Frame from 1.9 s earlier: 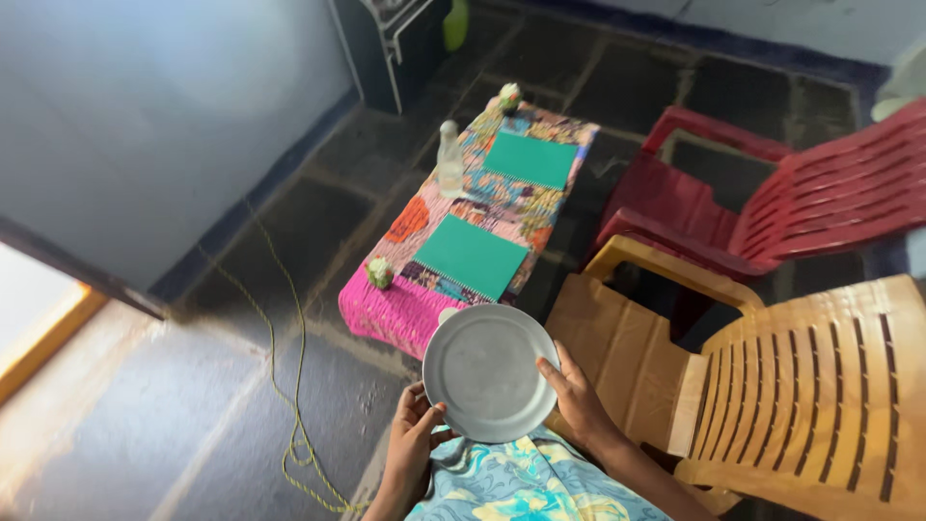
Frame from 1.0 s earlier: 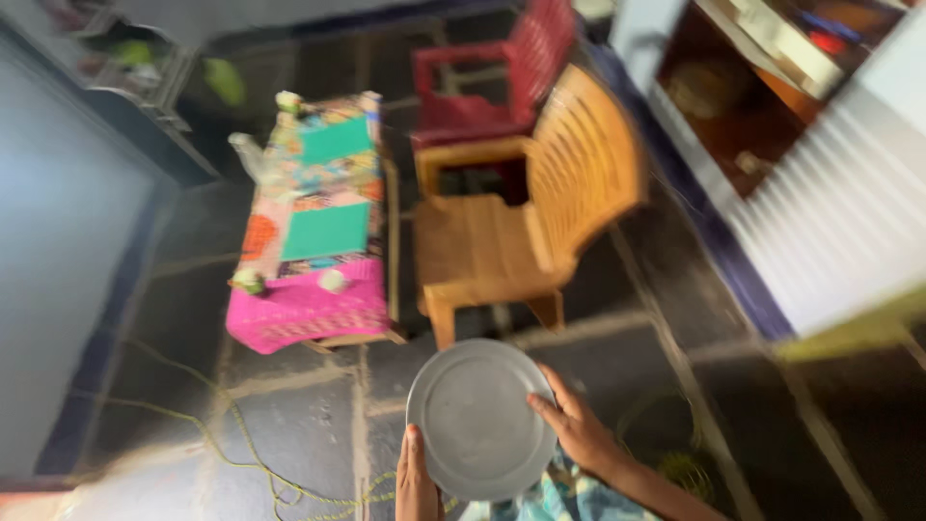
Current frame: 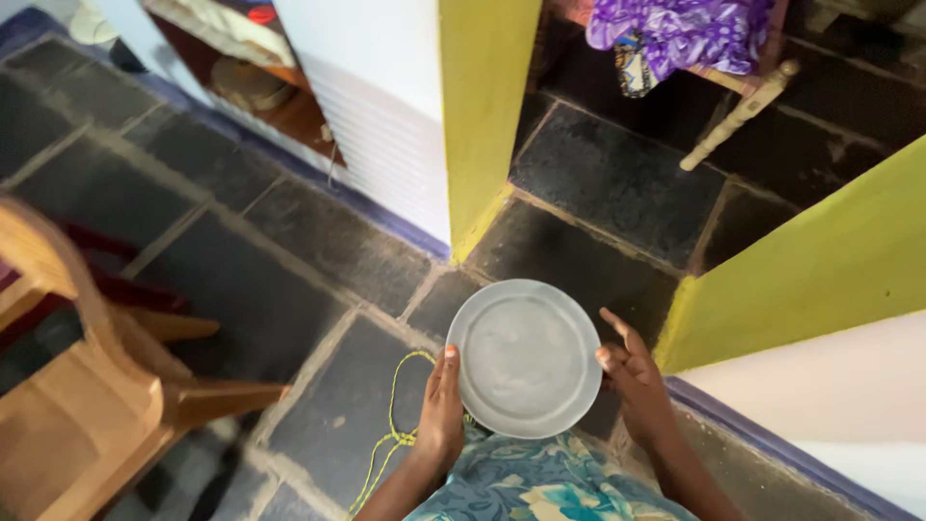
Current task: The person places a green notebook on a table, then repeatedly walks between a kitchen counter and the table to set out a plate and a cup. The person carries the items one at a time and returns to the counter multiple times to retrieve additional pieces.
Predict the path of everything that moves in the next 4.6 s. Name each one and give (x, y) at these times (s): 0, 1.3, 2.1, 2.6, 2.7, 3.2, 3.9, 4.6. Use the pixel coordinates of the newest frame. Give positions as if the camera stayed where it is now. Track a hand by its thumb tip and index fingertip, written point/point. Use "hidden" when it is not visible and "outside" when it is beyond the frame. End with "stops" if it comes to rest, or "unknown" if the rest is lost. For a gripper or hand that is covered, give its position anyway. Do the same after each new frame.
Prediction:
round grey metal plate: (524, 359) (654, 6) outside outside outside outside outside outside
left hand: (445, 352)/(449, 350) outside/(595, 20) outside outside outside outside outside outside
right hand: (601, 348)/(602, 312) (703, 2)/outside outside outside outside outside outside outside

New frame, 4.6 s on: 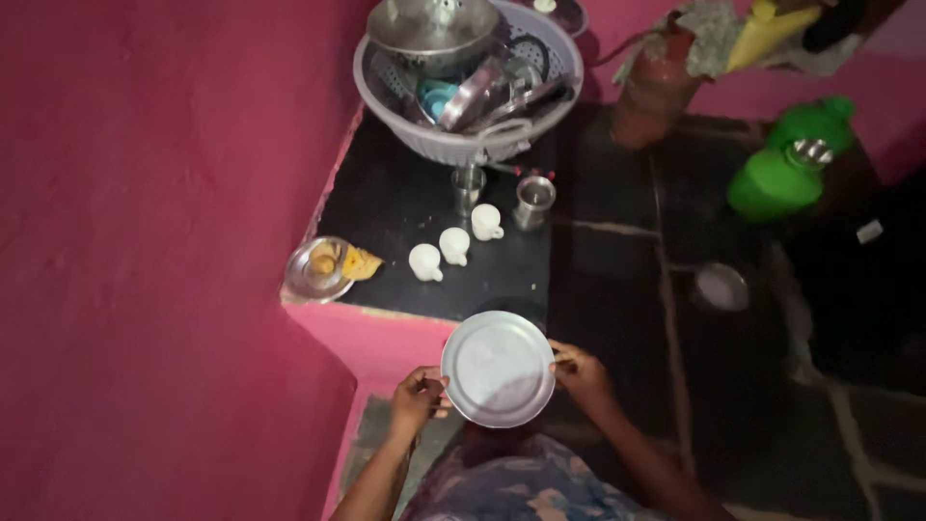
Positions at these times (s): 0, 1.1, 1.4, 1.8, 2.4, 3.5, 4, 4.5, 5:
round grey metal plate: (498, 369) (493, 304) stops
small white cup: (486, 221) (486, 221) (485, 224) (492, 278) (499, 288) stops
small steel pot with flared rim: (532, 201) (532, 201) (532, 201) (532, 201) (532, 201) (518, 250) (513, 255) (512, 253) (508, 246)
left hand: (441, 380)/(442, 376) (454, 350)/(439, 337) (466, 367)/(448, 361) (484, 375)/(461, 372) (491, 357)/(472, 350) (491, 351)/(474, 345) stops
right hand: (548, 370)/(547, 355) (508, 253)/(507, 239) (493, 241)/(495, 237) (515, 290)/(515, 286) (551, 239)/(554, 214) (530, 259)/(512, 228) (531, 258)/(501, 239) (529, 256)/(500, 240) (521, 259)/(502, 226)

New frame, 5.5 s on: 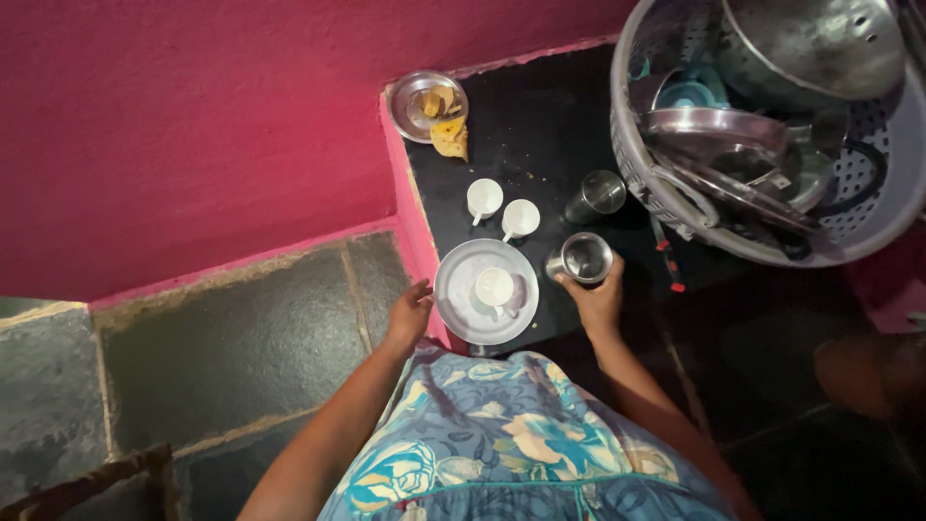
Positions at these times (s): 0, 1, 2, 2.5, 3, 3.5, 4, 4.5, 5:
round grey metal plate: (486, 292) (444, 291) outside outside outside outside outside outside outside
small white cup: (493, 287) (452, 284) outside outside outside outside outside outside outside
left hand: (430, 295)/(429, 278) (391, 311)/(389, 290) outside outside outside outside outside outside outside
right hand: (558, 276)/(600, 248) (504, 298)/(505, 278) outside outside outside outside outside outside outside

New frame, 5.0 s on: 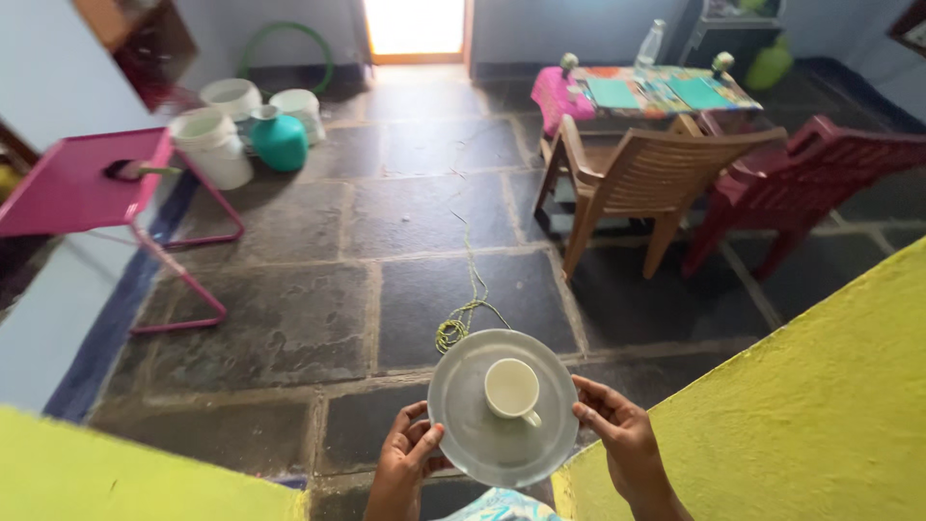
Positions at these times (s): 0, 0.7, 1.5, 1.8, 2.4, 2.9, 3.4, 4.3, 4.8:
round grey metal plate: (503, 408) (492, 228) (499, 125) (516, 107) (550, 75) (551, 36) (545, 15) outside (596, 14)
small white cup: (511, 389) (498, 217) (504, 118) (523, 70) (561, 26) outside outside (639, 40) (662, 80)
left hand: (438, 428)/(437, 406) (447, 233)/(445, 227) (464, 128)/(465, 125) (485, 106)/(485, 104) (522, 73)/(520, 73) (526, 33)/(525, 34) (523, 11)/(522, 13) outside (579, 1)/(579, 3)
right hand: (578, 409)/(574, 382) (544, 227)/(544, 215) (516, 105)/(527, 88) (516, 81)/(532, 57) (553, 35)/(564, 14) outside outside (631, 43)/(648, 34) (654, 83)/(671, 75)

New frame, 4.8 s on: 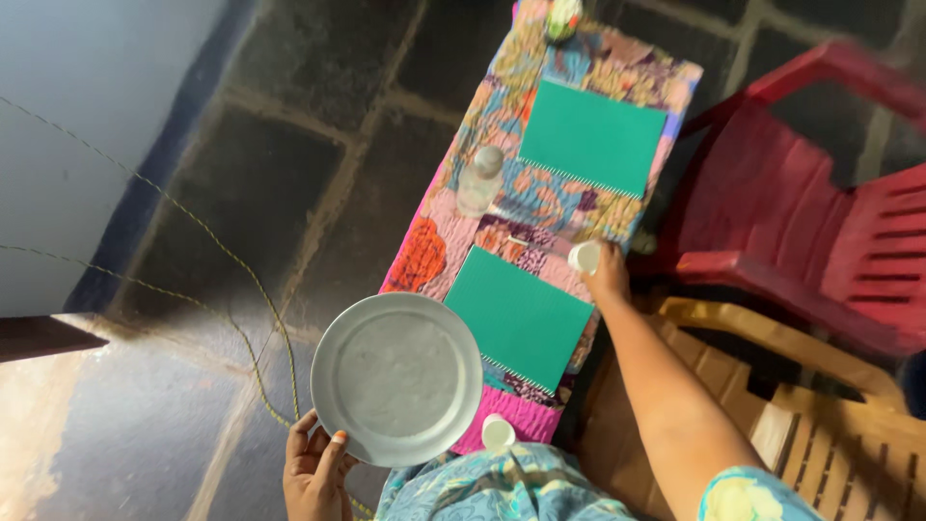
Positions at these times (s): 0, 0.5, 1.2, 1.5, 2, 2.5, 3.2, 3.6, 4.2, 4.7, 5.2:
round grey metal plate: (396, 379) (392, 359) (501, 390) outside outside outside outside outside outside outside outside
left hand: (338, 435)/(323, 408) (334, 407)/(321, 382) (433, 416)/(429, 386) outside/(539, 500) outside outside outside outside outside outside outside
right hand: (581, 274)/(597, 239) (578, 259)/(585, 224) (597, 380)/(586, 346) outside/(684, 517) outside outside outside outside outside outside outside

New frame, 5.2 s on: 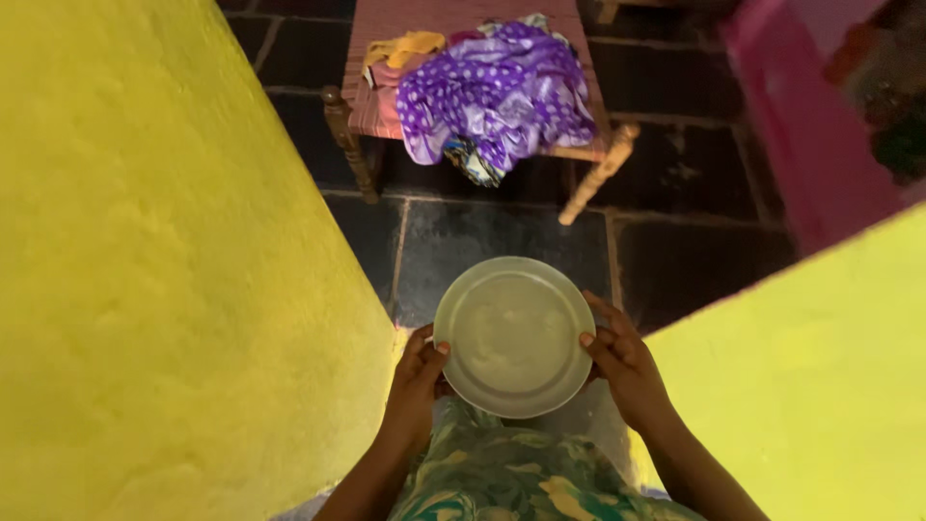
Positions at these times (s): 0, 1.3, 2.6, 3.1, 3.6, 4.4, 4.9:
round grey metal plate: (514, 337) (306, 39) outside outside outside outside outside
left hand: (442, 343)/(447, 327) (273, 52)/(269, 58) outside outside outside outside outside
right hand: (585, 334)/(586, 297) outside outside outside outside outside outside

